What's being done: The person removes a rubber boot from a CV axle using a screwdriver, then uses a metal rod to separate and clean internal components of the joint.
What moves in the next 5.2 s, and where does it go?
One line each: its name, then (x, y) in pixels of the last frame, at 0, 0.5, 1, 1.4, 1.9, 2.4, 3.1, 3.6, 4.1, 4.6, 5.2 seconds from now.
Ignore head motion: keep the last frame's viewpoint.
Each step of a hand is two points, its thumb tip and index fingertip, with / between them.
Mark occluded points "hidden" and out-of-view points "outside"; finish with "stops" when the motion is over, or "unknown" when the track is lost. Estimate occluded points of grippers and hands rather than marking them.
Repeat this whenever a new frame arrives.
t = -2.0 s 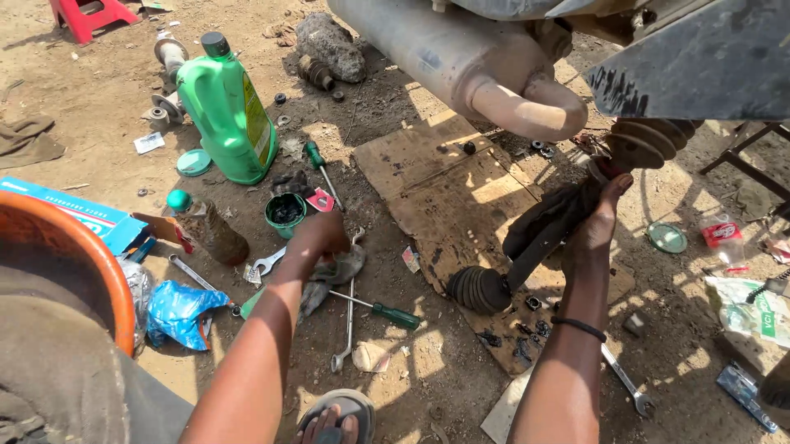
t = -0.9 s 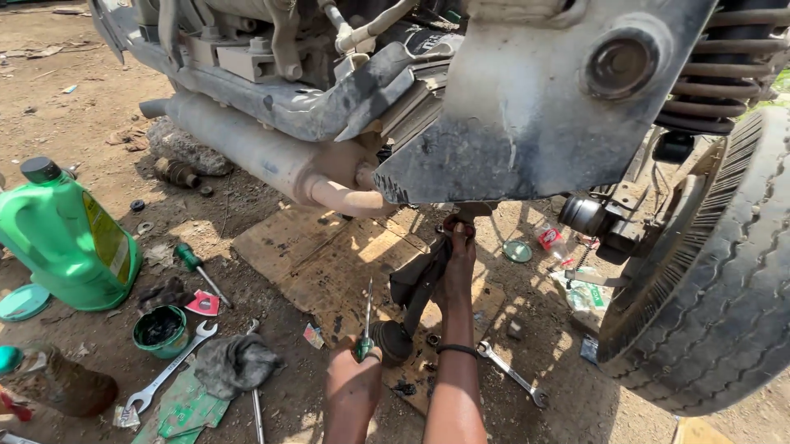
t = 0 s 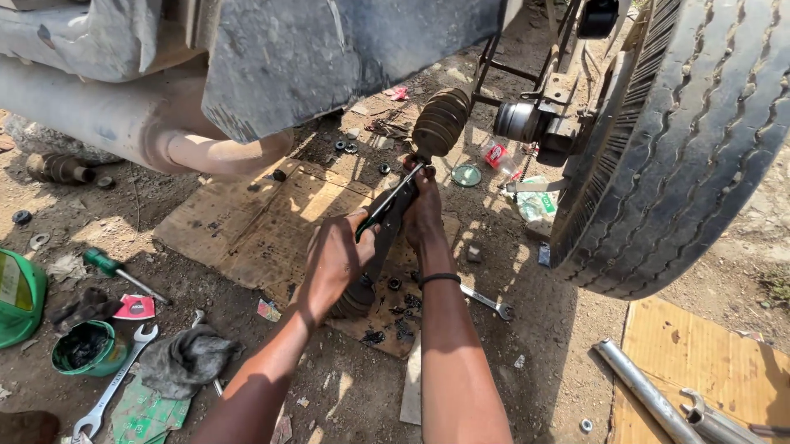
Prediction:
green-handled flat screwdriver: (375, 215) (399, 194) (420, 160) (397, 178) (383, 178) (394, 193) (439, 214) (417, 194) (420, 206) (387, 210) (405, 226)
metal CV axle shaft: (389, 228) (401, 230) (416, 211) (417, 220) (406, 224) (399, 251) (440, 267) (430, 248) (417, 251) (423, 254) (433, 264)
ribbed rubber CV boot: (441, 122) (457, 113) (465, 63) (470, 67) (442, 88) (416, 106) (531, 107) (503, 85) (415, 123) (445, 121) (476, 142)
ribbed rubber CV boot: (354, 297) (365, 302) (389, 302) (398, 298) (413, 312) (389, 335) (411, 340) (410, 328) (420, 329) (417, 327) (418, 334)
dark cloth rag with red trim: (389, 216) (406, 211) (423, 166) (411, 207) (402, 212) (399, 214) (443, 265) (424, 239) (411, 191) (418, 242) (426, 267)
left hand: (366, 231)/(368, 218) (385, 217)/(381, 214) (414, 192)/(406, 176) (396, 193)/(390, 175) (388, 191)/(379, 181) (399, 201)/(393, 193) (435, 219)/(441, 207) (409, 203)/(406, 187) (432, 214)/(423, 209) (384, 221)/(375, 204) (400, 239)/(402, 224)
right hand: (422, 171)/(406, 168) (428, 162)/(415, 158) (449, 129)/(431, 129) (446, 142)/(432, 138) (410, 136)/(392, 139) (413, 169)/(397, 185) (466, 204)/(455, 202) (430, 169)/(430, 174) (405, 226)/(407, 234) (408, 190)/(409, 188) (435, 213)/(451, 205)

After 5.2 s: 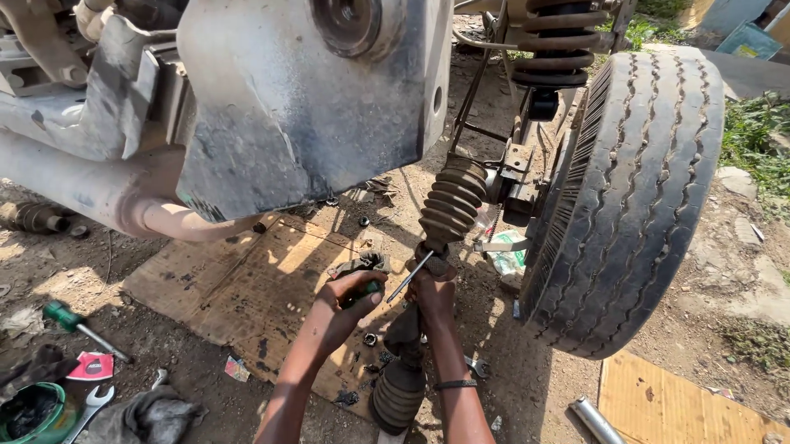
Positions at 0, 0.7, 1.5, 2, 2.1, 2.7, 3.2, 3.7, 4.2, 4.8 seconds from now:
green-handled flat screwdriver: (383, 284) (399, 288) (391, 289) (385, 290) (385, 290) (382, 285) (379, 290) (408, 304) (470, 282) (471, 219)
metal CV axle shaft: (413, 321) (410, 332) (406, 337) (406, 337) (406, 337) (402, 335) (397, 337) (402, 341) (397, 318) (414, 318)
ribbed rubber CV boot: (453, 201) (448, 204) (428, 208) (431, 209) (429, 208) (412, 206) (396, 212) (402, 212) (392, 219) (356, 223)
dark cloth rag with red trim: (406, 323) (406, 326) (397, 340) (400, 340) (400, 340) (399, 339) (388, 344) (390, 331) (392, 318) (413, 307)
left hand: (377, 297)/(380, 281) (398, 302)/(395, 280) (405, 277)/(402, 292) (391, 288)/(389, 287) (391, 288)/(388, 289) (384, 280)/(381, 303) (384, 275)/(376, 301) (410, 283)/(413, 310) (450, 248)/(449, 255) (419, 166)/(423, 167)
right hand: (414, 268)/(431, 261) (410, 268)/(418, 266) (404, 273)/(400, 275) (395, 277)/(395, 280) (397, 277)/(400, 280) (384, 280)/(391, 288) (381, 280)/(380, 290) (388, 321)/(389, 328) (387, 323)/(389, 325) (372, 305)/(377, 302)

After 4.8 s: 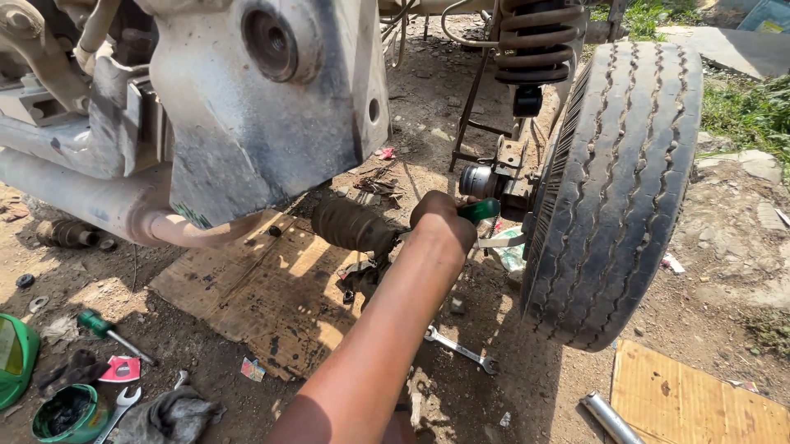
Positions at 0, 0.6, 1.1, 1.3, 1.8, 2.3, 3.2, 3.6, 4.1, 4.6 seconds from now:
green-handled flat screwdriver: (464, 217) (352, 215) (337, 311) (319, 326) (272, 365) (259, 389) (200, 369) (274, 364) (280, 341) (240, 315)
metal CV axle shaft: (412, 317) (429, 316) (432, 326) (424, 339) (406, 302) (369, 326) (293, 359) (341, 367) (326, 360) (345, 340)
ribbed rubber CV boot: (352, 226) (312, 211) (276, 198) stops
ribbed rubber CV boot: hidden (412, 406) (418, 411) (418, 430) (369, 377) (300, 348) (232, 312) (299, 327) (314, 314) (287, 270)
dark cloth rag with red trim: (411, 306) (431, 294) (433, 309) (422, 319) (400, 307) (379, 319) (303, 356) (348, 373) (328, 374) (356, 378)
left hand: (410, 167)/(413, 168) (355, 196)/(359, 198) (348, 306)/(346, 310) (328, 322)/(327, 328) (288, 356)/(291, 366) (290, 359)/(286, 384) (233, 336)/(228, 324) (298, 335)/(285, 345) (314, 327)/(303, 327) (278, 285)/(283, 286)
right hand: (370, 306)/(376, 303) (422, 287)/(428, 283) (426, 307)/(429, 308) (415, 310)/(420, 307) (407, 266)/(405, 262) (415, 303)/(405, 299) (342, 357)/(321, 347) (376, 373)/(338, 398) (326, 362)/(339, 342) (359, 369)/(361, 363)

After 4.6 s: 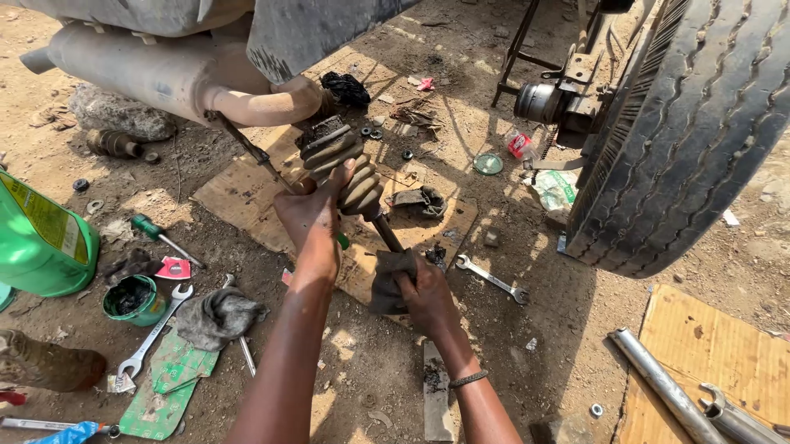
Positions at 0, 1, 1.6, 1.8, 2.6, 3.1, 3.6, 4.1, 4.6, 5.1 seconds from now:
green-handled flat screwdriver: (299, 196) (350, 196) (361, 197) (370, 196) (391, 201) (413, 231) (399, 261) (409, 281) (408, 278) (393, 265)
metal CV axle shaft: (389, 241) (423, 243) (425, 240) (435, 239) (455, 259) (442, 260) (437, 270) (433, 284) (421, 288) (413, 286)
ribbed rubber CV boot: (339, 166) (387, 164) (402, 163) (410, 159) (431, 187) (427, 173) (425, 175) (440, 176) (424, 178) (423, 173)
dark cloth rag with red trim: (391, 282) (420, 273) (420, 255) (429, 243) (458, 277) (438, 283) (425, 259) (422, 261) (414, 260) (408, 260)
left hand: (337, 171)/(339, 176) (383, 164)/(384, 166) (403, 166)/(406, 168) (411, 165)/(412, 163) (404, 184)/(404, 187) (442, 214)/(433, 222) (419, 270)/(403, 257) (402, 301)/(409, 275) (405, 296)/(404, 275) (395, 277)/(394, 266)
right hand: (396, 274)/(396, 271) (436, 279)/(437, 267) (450, 213)/(464, 198) (454, 222)/(444, 227) (448, 248)/(453, 257) (447, 225)/(439, 234) (440, 224)/(430, 222) (448, 230)/(441, 230) (428, 236)/(419, 233) (420, 235)/(410, 231)

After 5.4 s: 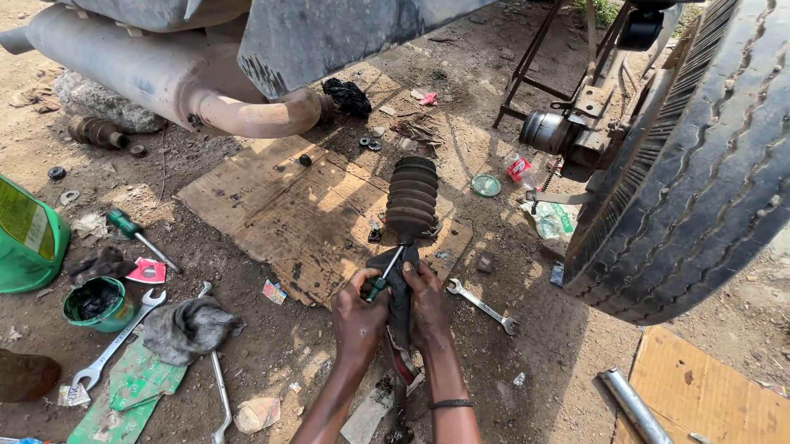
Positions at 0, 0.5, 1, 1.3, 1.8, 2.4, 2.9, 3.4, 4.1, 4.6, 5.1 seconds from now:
green-handled flat screwdriver: (383, 279) (375, 278) (423, 290) (444, 291) (383, 274) (366, 271) (399, 265) (441, 240) (401, 258) (395, 257) (454, 249)
metal CV axle shaft: (402, 321) (399, 315) (413, 325) (409, 314) (386, 307) (360, 301) (357, 303) (376, 283) (419, 288) (388, 286) (402, 300)
ribbed rubber CV boot: (412, 197) (394, 189) (442, 208) (492, 221) (469, 209) (400, 173) (385, 170) (399, 164) (436, 156) (411, 164) (399, 187)
dark cloth rag with red trim: (399, 302) (396, 303) (405, 277) (397, 296) (382, 303) (358, 283) (321, 314) (358, 283) (422, 315) (385, 267) (355, 309)
left hand: (384, 296)/(385, 280) (381, 290)/(368, 276) (423, 294)/(416, 291) (453, 292)/(444, 283) (386, 274)/(381, 264) (373, 271)/(366, 263) (392, 257)/(409, 265) (441, 222)/(441, 225) (405, 256)/(404, 265) (401, 256)/(400, 267) (446, 218)/(444, 225)
right hand: (408, 270)/(403, 262) (400, 266)/(395, 263) (428, 271)/(421, 266) (451, 270)/(444, 265) (419, 283)/(381, 263) (377, 248)/(368, 252) (372, 242)/(363, 243) (388, 235)/(378, 232) (437, 249)/(404, 264) (409, 250)/(371, 254) (410, 268)/(388, 269)

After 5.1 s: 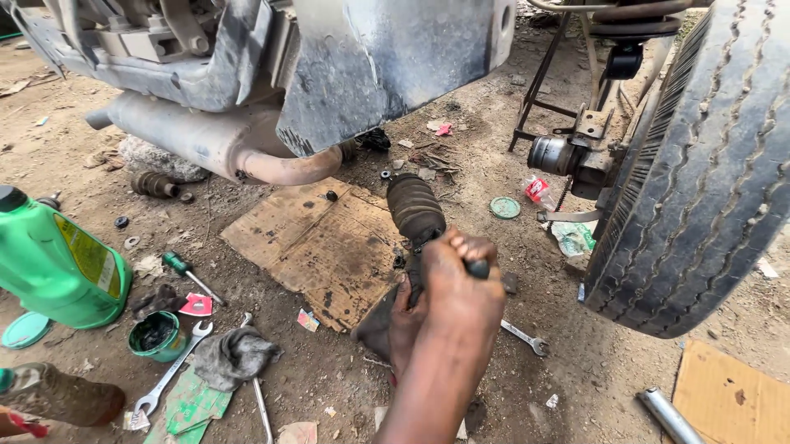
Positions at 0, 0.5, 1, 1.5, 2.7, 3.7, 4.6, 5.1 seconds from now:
green-handled flat screwdriver: (469, 263) (419, 247) (378, 234) (354, 272) (399, 323) (373, 337) (393, 332) (397, 325)
metal CV axle shaft: (426, 314) (439, 322) (435, 330) (438, 336) (408, 338) (396, 357) (389, 336) (387, 336)
ribbed rubber CV boot: (416, 208) (334, 227) (274, 186) hidden hidden hidden hidden hidden
dark cloth rag with red trim: (383, 324) (448, 278) (418, 323) (421, 327) (432, 305) (415, 339) (424, 309) (422, 307)
left hand: (460, 234)/(459, 241) (432, 137)/(435, 136) (390, 238)/(386, 238) (356, 278)/(358, 273) (407, 332)/(401, 325) (362, 350)/(371, 336) (389, 347)/(390, 341) (390, 336)/(385, 338)
right hand: (431, 283)/(412, 286) (434, 286)/(430, 293) (442, 286)/(433, 302) (462, 273)/(446, 302) (426, 330)/(425, 322) (450, 324)/(426, 323) (425, 297)/(419, 296) (425, 300)/(428, 300)

